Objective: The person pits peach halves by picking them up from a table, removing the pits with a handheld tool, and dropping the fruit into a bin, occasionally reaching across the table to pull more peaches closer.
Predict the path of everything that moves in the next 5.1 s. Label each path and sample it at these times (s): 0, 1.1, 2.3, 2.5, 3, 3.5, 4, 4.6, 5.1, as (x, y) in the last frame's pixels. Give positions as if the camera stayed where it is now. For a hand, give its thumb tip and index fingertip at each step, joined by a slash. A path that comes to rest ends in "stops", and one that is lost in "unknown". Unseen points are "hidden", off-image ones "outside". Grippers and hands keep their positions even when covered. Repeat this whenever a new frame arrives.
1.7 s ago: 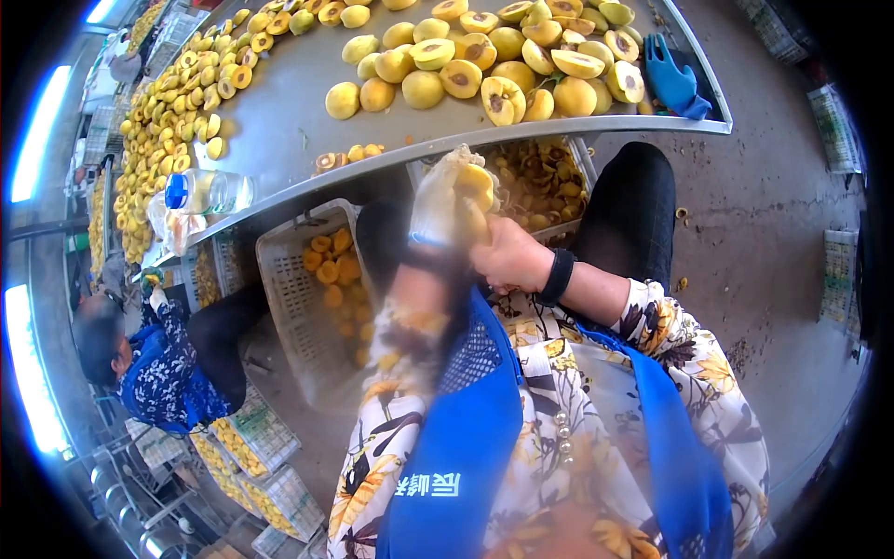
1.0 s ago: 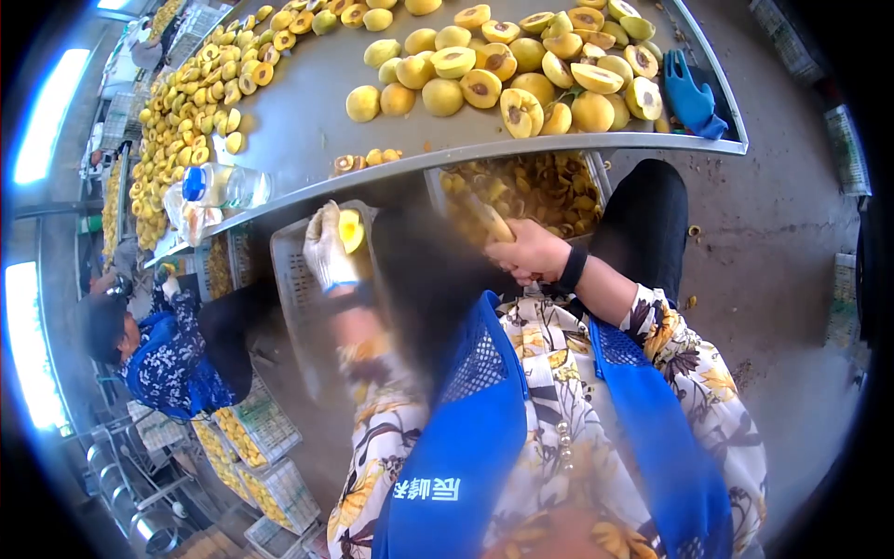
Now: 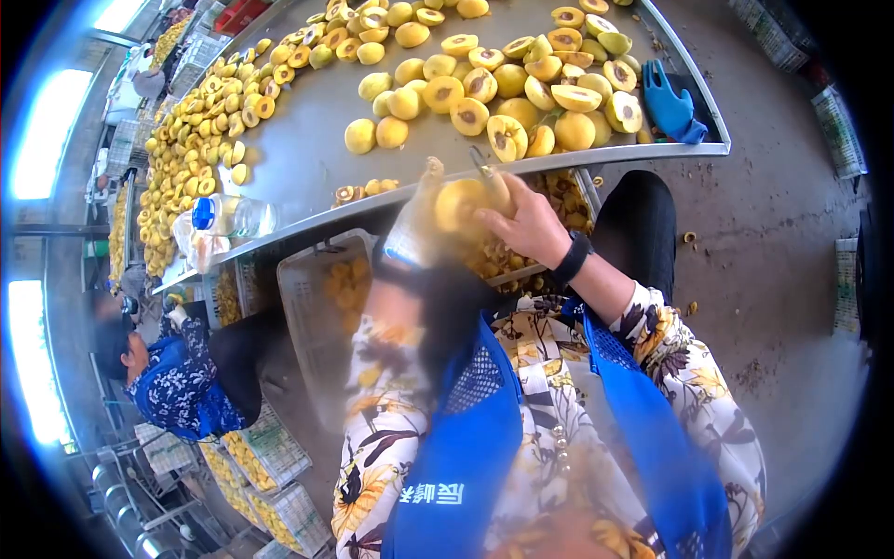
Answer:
pitting tool with wooden handle: (492, 182) (510, 208) (478, 235) (483, 241) (477, 251) (477, 256) (476, 256) (443, 266) (495, 244)
yellow peach half: (462, 207) (466, 240) (443, 234) (460, 227) (456, 234) (460, 232) (465, 226) (430, 235) hidden
left hand: (431, 162)/(467, 176) (449, 238)/(455, 212) (425, 227)/(440, 210) (452, 223)/(445, 209) (464, 222)/(462, 210) (434, 209)/(458, 212) (447, 200)/(463, 204) (394, 218)/(444, 224) (348, 209)/(326, 205)
right hand: (484, 213)/(492, 179) (494, 222)/(500, 216) (480, 259)/(497, 247) (485, 261)/(498, 252) (479, 271)/(486, 261) (478, 277)/(480, 267) (474, 284)/(473, 276) (446, 290)/(450, 284) (496, 263)/(505, 256)

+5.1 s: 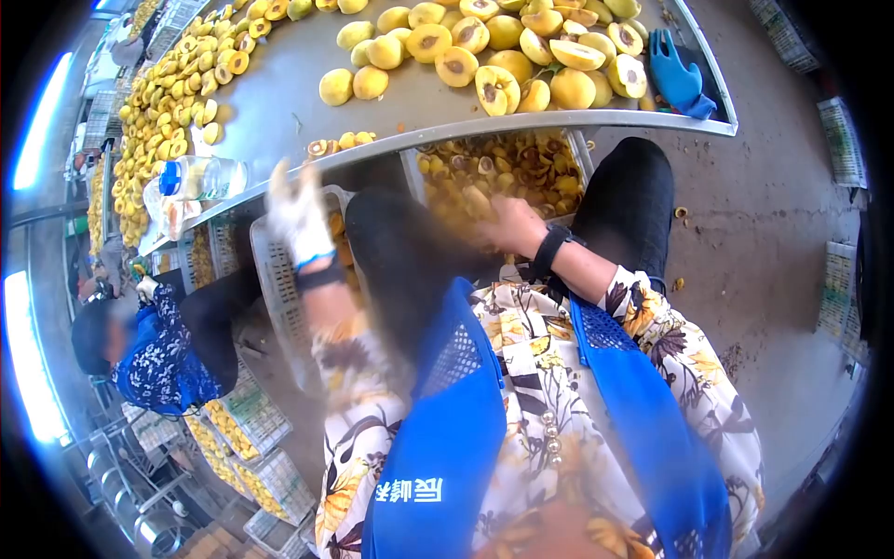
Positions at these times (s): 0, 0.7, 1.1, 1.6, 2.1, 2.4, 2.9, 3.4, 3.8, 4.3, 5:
pitting tool with wooden handle: (479, 204) (561, 132) (520, 203) (509, 188) (498, 174) (489, 175) (463, 217) (480, 190) (476, 191) (460, 213) (458, 214)
yellow peach half: (496, 89) (503, 117) (506, 219) (503, 201) (482, 203) (470, 205) (474, 187) (448, 172) (462, 168) (453, 183) (452, 183)
left hand: (317, 165)/(294, 161) (511, 94)/(505, 86) (480, 195)/(485, 185) (469, 194)/(483, 168) (456, 187)/(472, 177) (436, 186)/(479, 177) (451, 168)/(467, 173) (409, 167)/(433, 151) (444, 172)/(436, 154) (442, 170)/(449, 165) (432, 162)/(452, 164)
right hand: (479, 225)/(489, 218) (540, 163)/(562, 121) (520, 258)/(522, 196) (530, 205)/(514, 208) (496, 199)/(507, 185) (489, 205)/(500, 192) (483, 220)/(478, 198) (487, 217)/(503, 200) (484, 221)/(491, 213) (461, 236)/(462, 228) (471, 247)/(460, 232)

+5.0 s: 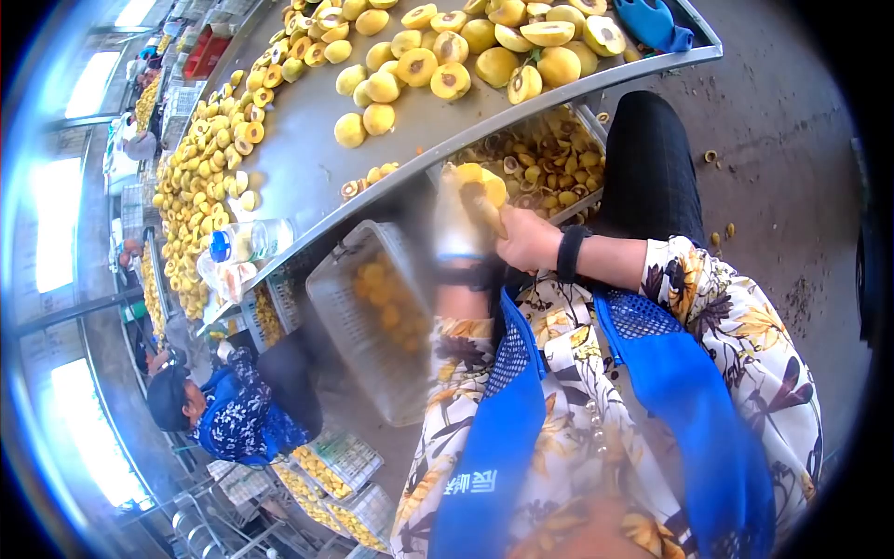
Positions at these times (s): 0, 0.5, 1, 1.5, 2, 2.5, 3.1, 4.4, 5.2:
pitting tool with wooden handle: (486, 214) (486, 215) (485, 219) (496, 197) (495, 196) (547, 149) (534, 107) (506, 169) (503, 199)
yellow peach half: (478, 189) (478, 184) (477, 186) (443, 205) hidden hidden hidden hidden hidden
yellow peach half: (450, 81) (450, 81) (450, 81) (450, 81) (450, 81) (456, 74) (493, 129) (469, 166) (485, 177)
left hand: (450, 173)/(469, 170) (452, 170)/(462, 166) (447, 173)/(462, 169) (401, 210)/(441, 189) (323, 219)/(311, 219) (486, 72)/(474, 71) (471, 130)/(473, 107) (436, 156)/(459, 141) (455, 159)/(474, 156)
right hand: (505, 241)/(493, 230) (497, 246)/(497, 242) (489, 249)/(490, 249) (491, 225)/(500, 223) (502, 218)/(511, 210) (543, 177)/(551, 168) (513, 131)/(513, 117) (507, 187)/(525, 176) (517, 221)/(517, 209)

